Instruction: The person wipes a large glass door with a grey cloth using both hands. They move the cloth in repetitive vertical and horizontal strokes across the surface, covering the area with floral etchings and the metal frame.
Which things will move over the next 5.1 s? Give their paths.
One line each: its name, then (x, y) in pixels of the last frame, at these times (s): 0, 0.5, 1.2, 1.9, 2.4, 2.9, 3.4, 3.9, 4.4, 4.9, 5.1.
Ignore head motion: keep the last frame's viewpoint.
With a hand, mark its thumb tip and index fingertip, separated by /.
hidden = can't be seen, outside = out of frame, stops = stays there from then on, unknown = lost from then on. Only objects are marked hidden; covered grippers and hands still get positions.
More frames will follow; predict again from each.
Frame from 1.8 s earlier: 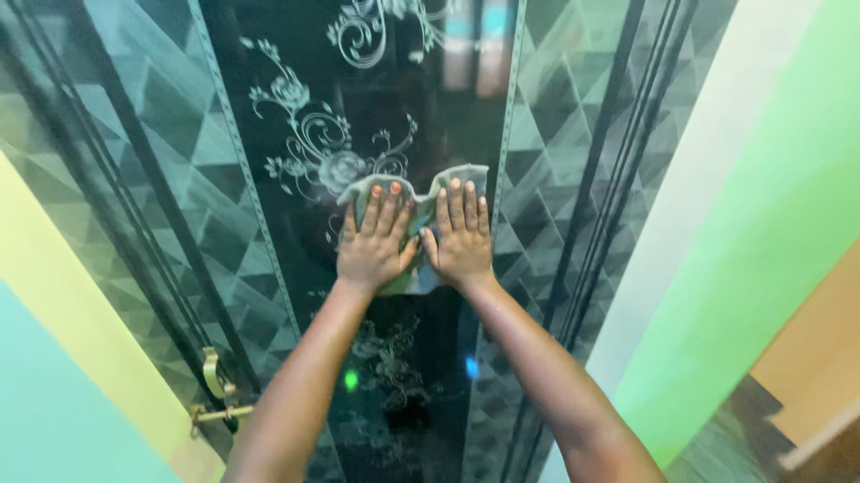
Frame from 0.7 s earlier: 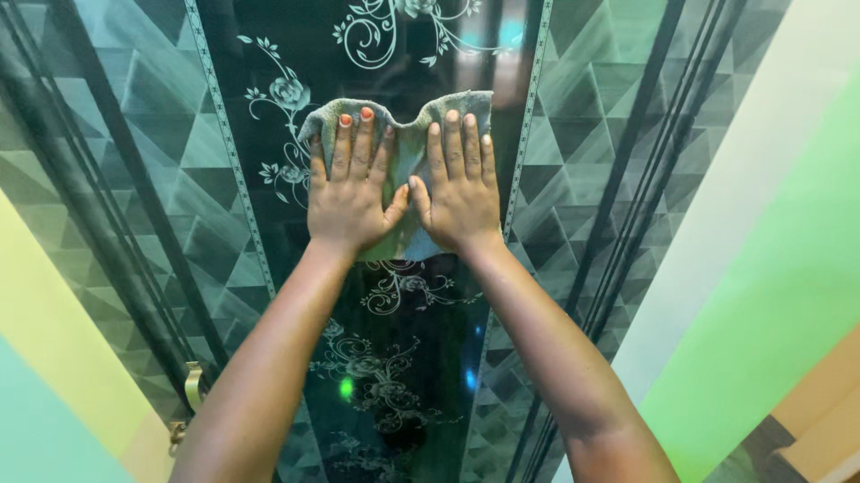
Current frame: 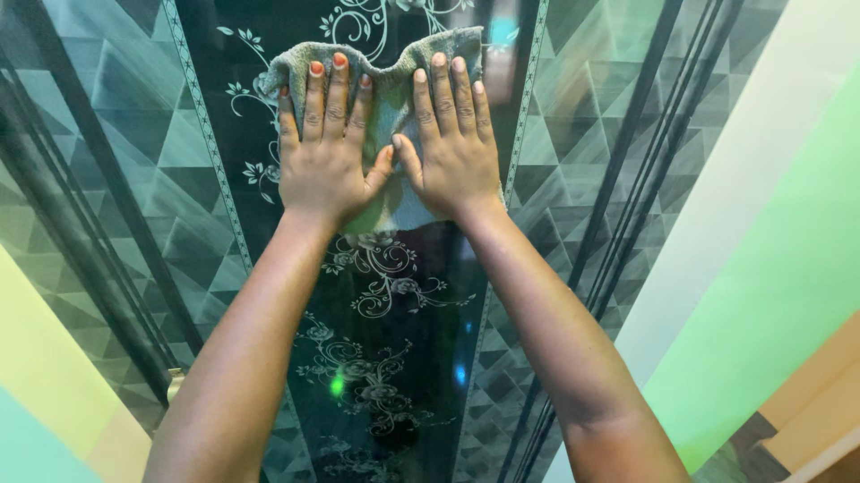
grey cloth: (383, 131) (380, 135) (380, 148) (380, 182) (391, 200) (429, 219) (459, 191) (448, 219) (405, 264) (366, 264) (367, 276)
left hand: (394, 145)/(366, 75) (393, 148)/(362, 81) (389, 162)/(359, 97) (396, 200)/(359, 137) (409, 218)/(373, 156) (445, 233)/(427, 173) (453, 207)/(440, 151) (444, 237)/(439, 178) (404, 279)/(397, 222) (368, 272)/(320, 214) (369, 292)/(323, 239)
right hand: (398, 135)/(422, 71) (398, 138)/(421, 76) (398, 153)/(421, 91) (401, 189)/(418, 126) (412, 205)/(429, 140) (440, 225)/(455, 159) (455, 195)/(483, 124) (454, 225)/(465, 164) (413, 267)/(423, 209) (379, 264)/(385, 208) (378, 279)/(381, 227)

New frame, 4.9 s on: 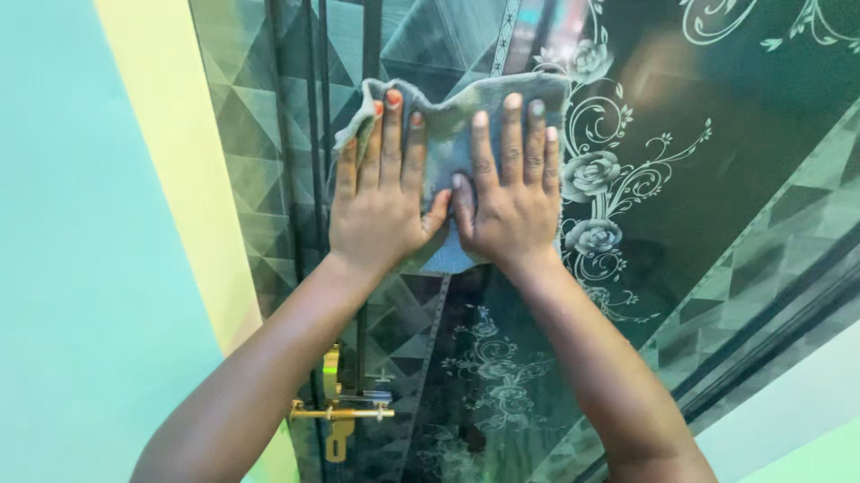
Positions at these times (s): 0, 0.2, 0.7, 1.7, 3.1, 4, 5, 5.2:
grey cloth: (447, 174) (446, 188) (454, 304) (464, 446) (487, 474) (418, 478) outside outside
left hand: (445, 185)/(410, 112) (441, 206)/(407, 140) (456, 324)/(432, 272) (468, 465)/(436, 423) outside/(476, 454) outside/(402, 456) outside/(376, 466) outside/(402, 466)
right hand: (460, 177)/(481, 115) (457, 192)/(474, 136) (473, 313)/(493, 269) (483, 458)/(505, 415) outside/(549, 454) outside/(468, 454) outside/(440, 461) outside/(464, 461)

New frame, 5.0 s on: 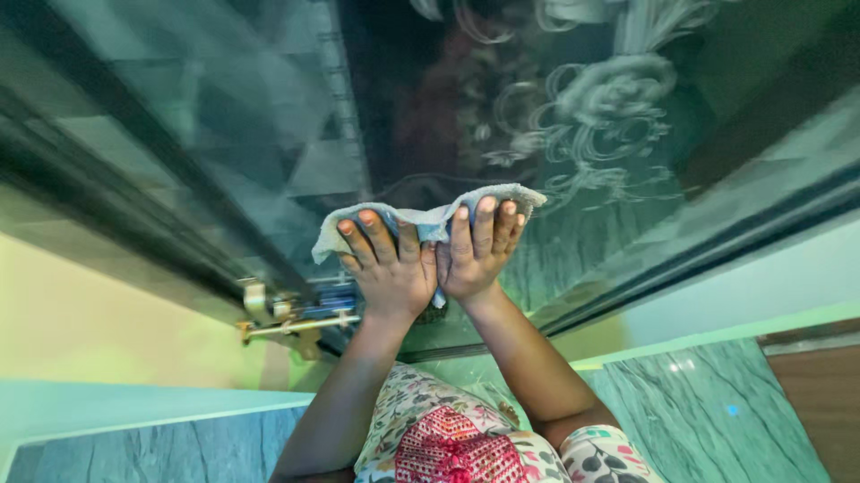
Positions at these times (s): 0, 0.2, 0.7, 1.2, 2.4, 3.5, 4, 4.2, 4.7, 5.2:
grey cloth: (430, 231) (451, 227) (501, 203) (517, 202) outside (563, 116) (557, 191) (551, 199) (510, 213) (448, 213)
left hand: (431, 242)/(400, 218) (450, 240)/(425, 215) (494, 213)/(484, 189) (508, 209)/(507, 182) outside (557, 132)/(551, 83) (550, 200)/(566, 161) (532, 215)/(554, 175) (498, 231)/(508, 196) (448, 230)/(421, 192)
right hand: (442, 238)/(463, 206) (465, 239)/(487, 204) (513, 215)/(543, 178) (522, 207)/(559, 177) outside (575, 131)/(629, 91) (568, 201)/(617, 176) (554, 205)/(617, 178) (512, 226)/(557, 197) (465, 226)/(502, 189)

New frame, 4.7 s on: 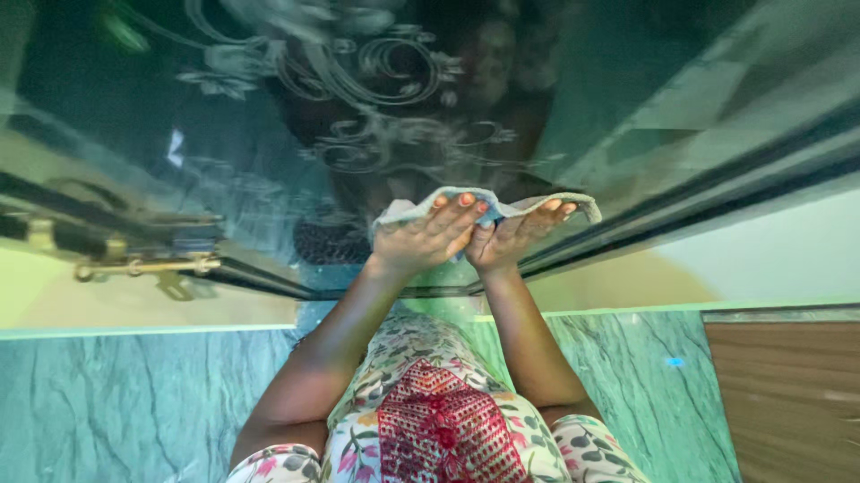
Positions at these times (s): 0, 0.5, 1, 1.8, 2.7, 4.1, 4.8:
grey cloth: (484, 215) (430, 211) (399, 192) (431, 182) (528, 168) (610, 127) (510, 151)
left hand: (473, 226)/(485, 201) (428, 222)/(408, 195) (396, 202)/(357, 166) (438, 201)/(420, 164) (513, 187)/(528, 158) (576, 162)/(603, 114) (487, 172)/(495, 122)
right hand: (485, 225)/(523, 211) (444, 220)/(477, 200) (406, 202)/(434, 170) (452, 196)/(478, 169) (536, 170)/(593, 143) (627, 132)/(724, 97) (505, 151)/(591, 115)

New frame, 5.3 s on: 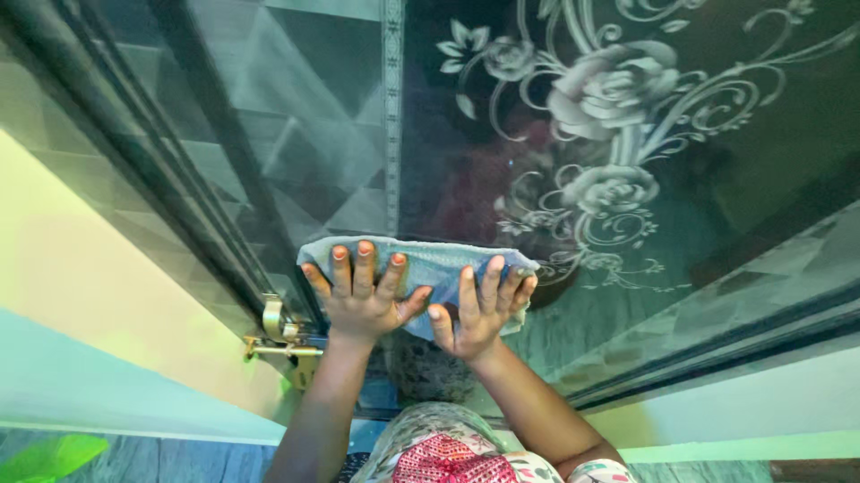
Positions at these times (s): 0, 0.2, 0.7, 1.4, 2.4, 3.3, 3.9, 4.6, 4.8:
grey cloth: (423, 279) (431, 283) (448, 289) (484, 281) (567, 249) (582, 238) (561, 289) (496, 285) (469, 287)
left hand: (429, 286)/(398, 253) (427, 289)/(397, 258) (442, 287)/(409, 255) (484, 288)/(460, 259) (564, 258)/(568, 226) (573, 251)/(576, 213) (547, 304)/(562, 274) (493, 298)/(492, 269) (473, 300)/(463, 270)
right hand: (436, 308)/(469, 267) (434, 309)/(464, 268) (462, 309)/(489, 265) (502, 291)/(534, 263) (581, 252)/(628, 230) (616, 233)/(661, 207) (574, 285)/(621, 272) (504, 291)/(562, 269) (481, 293)/(533, 272)

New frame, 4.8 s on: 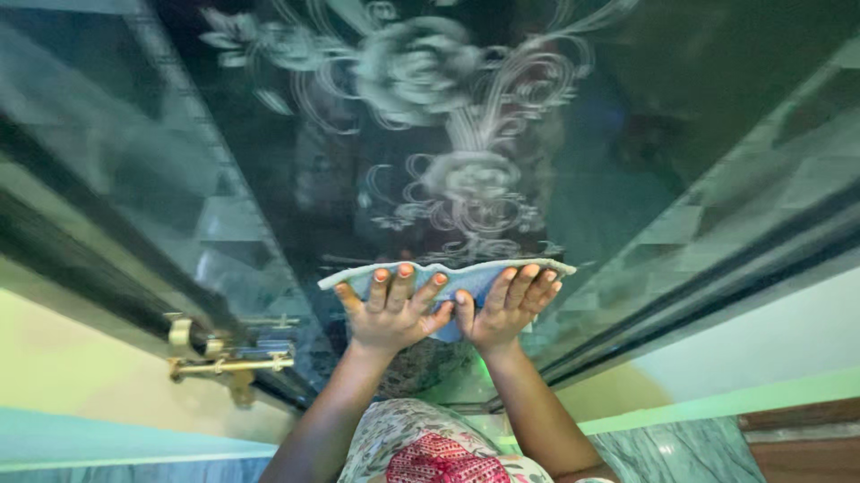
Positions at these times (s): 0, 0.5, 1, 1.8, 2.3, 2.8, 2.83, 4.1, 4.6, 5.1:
grey cloth: (449, 288) (404, 295) (430, 299) (504, 294) (535, 300) (545, 295) (545, 292) (516, 300) (518, 267) (487, 318)
left hand: (453, 301)/(441, 273) (404, 300)/(371, 273) (434, 308)/(408, 285) (503, 305)/(495, 285) (526, 313)/(533, 289) (533, 308)/(533, 279) (535, 305)/(535, 276) (511, 312)/(514, 287) (509, 277)/(512, 249) (475, 330)/(484, 309)
right hand: (460, 293)/(512, 271) (426, 299)/(435, 275) (450, 305)/(467, 283) (520, 298)/(547, 277) (542, 309)/(576, 285) (559, 300)/(609, 294) (561, 295)/(610, 287) (525, 309)/(561, 289) (537, 272)/(568, 251) (488, 324)/(503, 306)

